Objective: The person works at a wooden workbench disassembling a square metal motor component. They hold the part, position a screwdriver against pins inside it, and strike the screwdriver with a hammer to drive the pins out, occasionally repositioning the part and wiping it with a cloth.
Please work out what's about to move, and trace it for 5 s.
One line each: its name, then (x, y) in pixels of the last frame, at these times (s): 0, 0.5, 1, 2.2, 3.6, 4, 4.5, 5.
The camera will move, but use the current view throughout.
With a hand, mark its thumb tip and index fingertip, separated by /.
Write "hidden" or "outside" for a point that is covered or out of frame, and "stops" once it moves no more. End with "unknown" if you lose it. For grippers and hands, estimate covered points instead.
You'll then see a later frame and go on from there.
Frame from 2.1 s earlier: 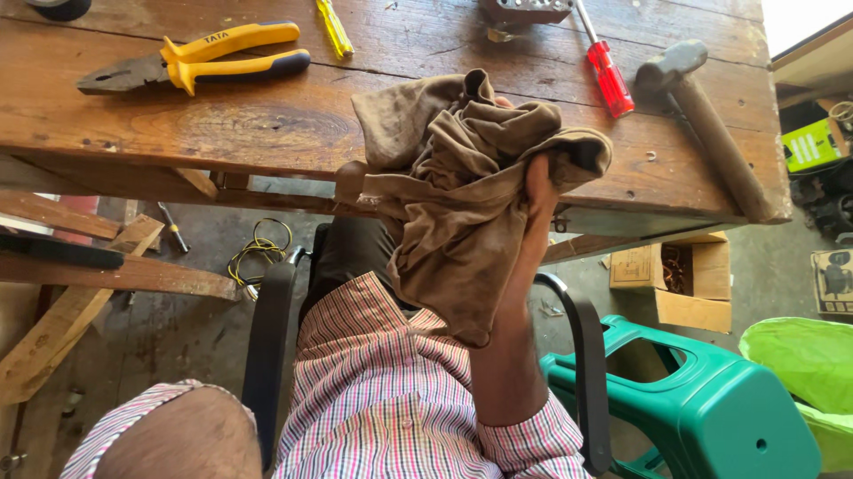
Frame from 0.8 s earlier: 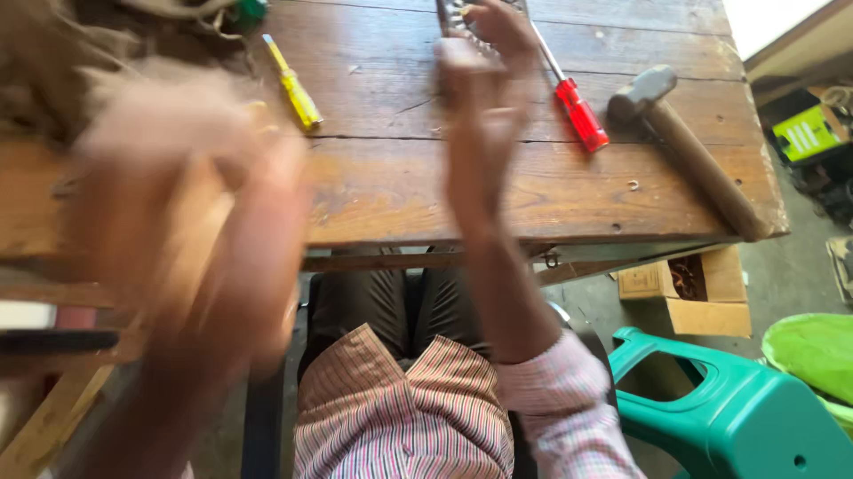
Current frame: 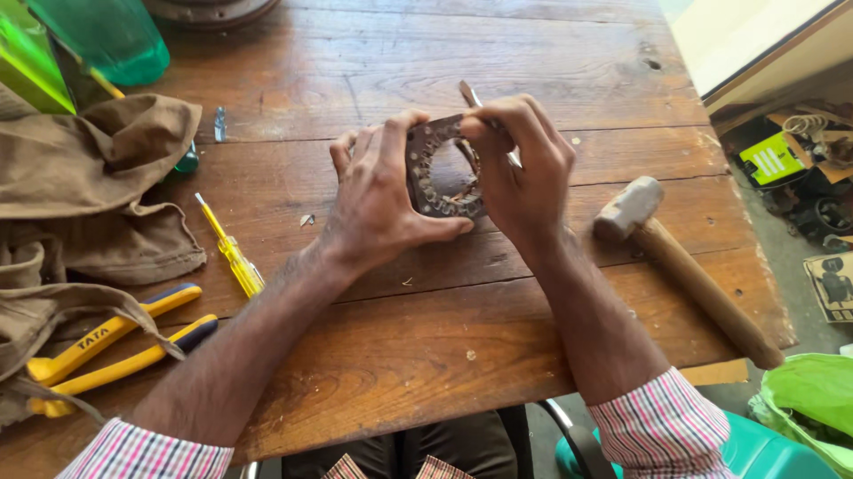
square metal motor stator: (446, 168) (425, 136) (437, 146) (446, 154) (440, 167) (442, 165) (433, 160) (432, 158)
steel nail: hidden (447, 123) (455, 137) (451, 122) (479, 137) (491, 132) (474, 127) (483, 125)
left hand: (466, 229)/(420, 115) (442, 170)/(394, 96) (436, 152)/(410, 100) (438, 133)/(429, 92) (430, 153)/(424, 112) (430, 153)/(427, 110) (422, 143)/(413, 104) (442, 139)/(420, 98)
right hand: (467, 123)/(477, 118) (449, 137)/(475, 145) (455, 145)/(476, 162) (497, 113)/(499, 117) (504, 143)/(518, 147) (522, 137)/(531, 143) (497, 128)/(506, 129) (471, 118)/(478, 122)

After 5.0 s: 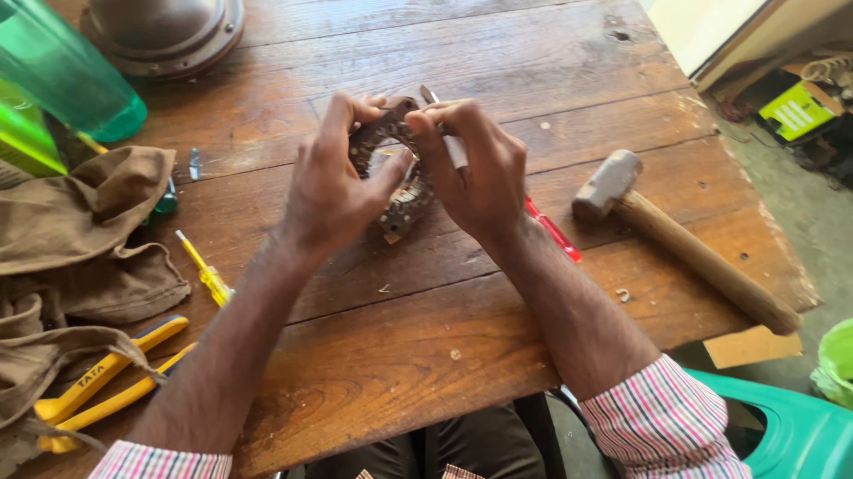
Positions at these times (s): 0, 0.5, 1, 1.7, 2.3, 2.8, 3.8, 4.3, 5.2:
square metal motor stator: (393, 168) (415, 178) (423, 169) (426, 165) (424, 165) (433, 165) (422, 169) stops
steel nail: (433, 128) (443, 126) (453, 124) (458, 114) (459, 113) (459, 112) hidden hidden (454, 146)
wooden-handled hammer: (664, 233) (664, 233) (668, 227) (607, 225) (481, 194) (556, 194) (555, 234) (634, 219) (625, 250)
left hand: (402, 148)/(375, 112) (422, 125)/(420, 108) (431, 125)/(434, 97) (433, 115)/(436, 93) (430, 101)/(424, 81) (428, 106)/(427, 83) (425, 124)/(422, 108) (404, 121)/(420, 110) (420, 151)/(423, 87)
right hand: (415, 123)/(427, 126) (418, 125)/(441, 93) (652, 247)/(696, 231) (531, 284)/(521, 285) (459, 258)/(472, 268) (501, 256)/(506, 256) (534, 262)/(534, 272) (625, 257)/(652, 225) (482, 164)/(485, 156)

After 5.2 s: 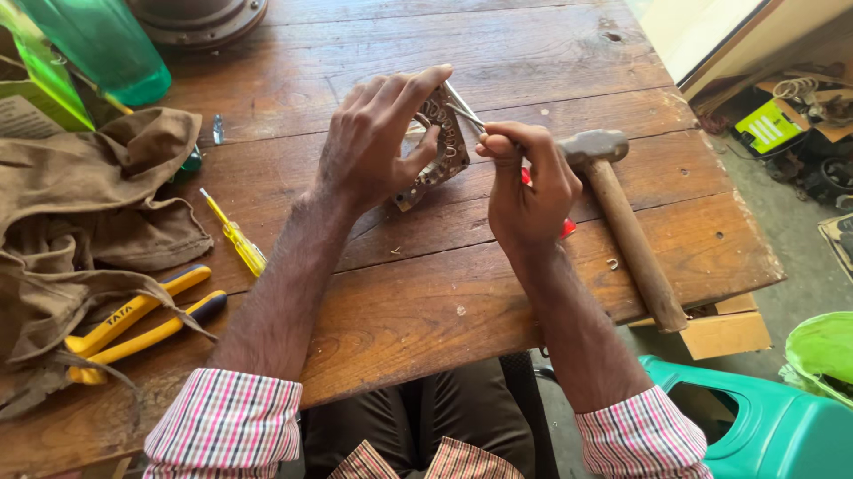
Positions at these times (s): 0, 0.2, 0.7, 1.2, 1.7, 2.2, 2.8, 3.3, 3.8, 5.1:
square metal motor stator: (429, 146) (432, 149) (445, 160) (447, 152) (445, 151) (437, 148) (440, 148) (439, 144) (435, 141) (441, 155)
steel nail: (468, 117) (458, 119) (471, 128) (468, 132) (475, 126) (464, 93) (466, 90) (466, 93) (450, 83) (456, 94)
wooden-handled hammer: (618, 213) (618, 213) (618, 213) (618, 213) (617, 201) (657, 165) (554, 146) (549, 142) (518, 160) (568, 124)
left hand: (431, 128)/(439, 67) (449, 130)/(450, 74) (472, 134)/(465, 93) (475, 133)/(474, 91) (457, 109)/(466, 89) (453, 95)/(446, 86) (457, 97)/(445, 90) (456, 97)/(446, 89) (450, 95)/(441, 92) (448, 103)/(442, 89)
right hand: (493, 133)/(495, 128) (479, 129)/(482, 124) (486, 131)/(493, 128) (471, 144)/(476, 132) (602, 208)/(636, 190) (669, 184)/(639, 201) (517, 197)/(522, 208) (518, 196)/(526, 210) (509, 202)/(516, 207) (536, 178)/(537, 186)

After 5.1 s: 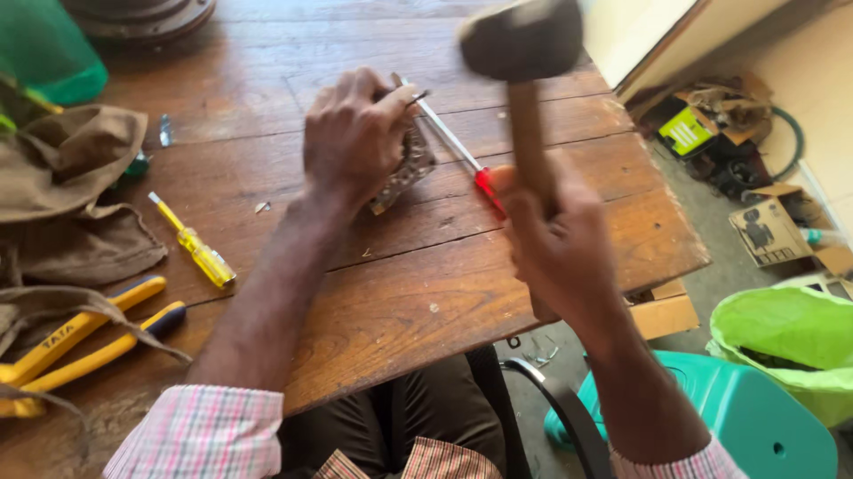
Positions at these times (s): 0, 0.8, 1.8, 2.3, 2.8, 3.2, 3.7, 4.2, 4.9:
square metal motor stator: (403, 157) (406, 150) (419, 164) (425, 163) (428, 159) stops
steel nail: (416, 97) (415, 116) (493, 154) (468, 152) (438, 148) (439, 138) (439, 128) (447, 128) hidden
wooden-handled hammer: (526, 126) (566, 167) (553, 183) (553, 183) (553, 183) (553, 183) (564, 175) (568, 203) (503, 196)
left hand: (408, 106)/(402, 92) (424, 134)/(407, 65) (446, 156)/(401, 112) (453, 158)/(406, 118) (463, 167)/(419, 104) (451, 145)/(445, 103) (430, 125)/(431, 92) stops
right hand: (499, 177)/(499, 185) (555, 178)/(580, 163) (497, 160)/(520, 147) (477, 158)/(508, 147) (444, 157)/(465, 154) (442, 169)/(463, 147) (557, 194)/(586, 191) (541, 251)/(550, 265) (500, 241)/(521, 236)

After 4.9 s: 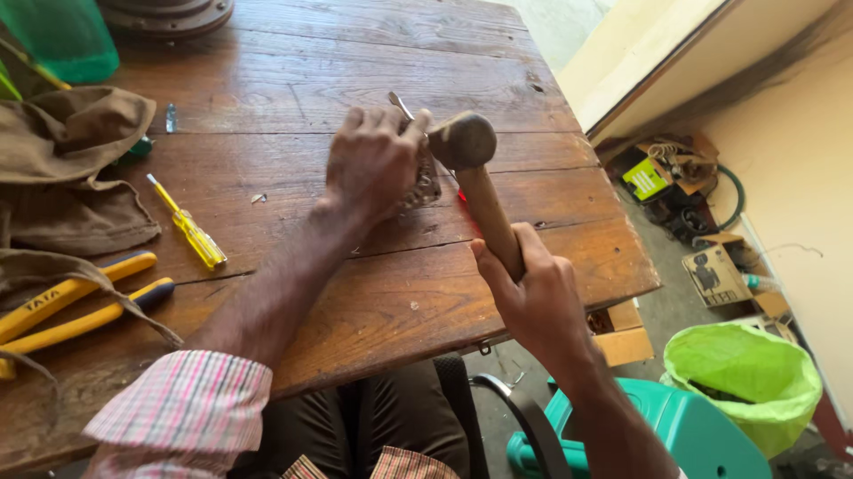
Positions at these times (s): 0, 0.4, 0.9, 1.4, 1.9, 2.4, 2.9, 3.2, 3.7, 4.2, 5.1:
steel nail: hidden hidden (432, 150) (412, 157) (437, 161) (462, 165) (487, 169) (454, 172) (436, 165) (455, 162) (456, 151)
wooden-handled hammer: (485, 206) (482, 206) (545, 186) (526, 190) (526, 190) (526, 190) (526, 190) (526, 190) (526, 190) (526, 190) (621, 190)
left hand: (426, 139)/(424, 114) (419, 143)/(421, 113) (432, 151)/(425, 101) (426, 156)/(410, 76) (421, 171)/(420, 88) (453, 176)/(421, 85) (439, 171)/(422, 89) (440, 174)/(427, 95) (451, 174)/(437, 100) (444, 166)/(450, 135) (446, 158)/(435, 138)
right hand: (480, 247)/(498, 245) (474, 247)/(490, 256) (534, 209)/(564, 206) (416, 155)/(414, 143) (421, 163)/(424, 160) (419, 169)/(435, 165) (522, 177)/(527, 169) (482, 184)/(495, 174) (448, 167)/(459, 164) (468, 157)/(476, 143) (601, 232)/(570, 243)

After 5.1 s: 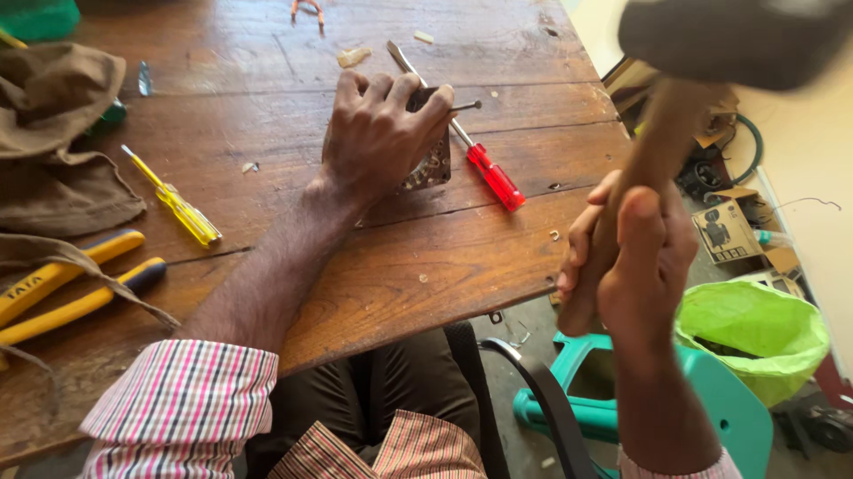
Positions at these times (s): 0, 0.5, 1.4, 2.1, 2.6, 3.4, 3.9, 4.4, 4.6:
steel nail: (464, 106) (458, 107) hidden hidden hidden (448, 132) (452, 120) (439, 115) hidden
wooden-handled hammer: (660, 146) (576, 176) (488, 185) (554, 136) (560, 151) (551, 163) stops
left hand: (452, 114)/(440, 91) (446, 107)/(442, 79) (437, 99)/(432, 71) (457, 136)/(440, 56) (450, 186)/(439, 56) (460, 193)/(446, 64) (465, 182)/(439, 54) (467, 170)/(432, 46) (461, 171)/(435, 46)
right hand: (630, 196)/(592, 207) (539, 213)/(520, 226) (487, 219)/(482, 231) (540, 175)/(548, 187) (546, 166)/(575, 161) (439, 122)/(446, 124) (439, 121)/(443, 117) (431, 128)/(457, 112) (429, 123)/(444, 117)

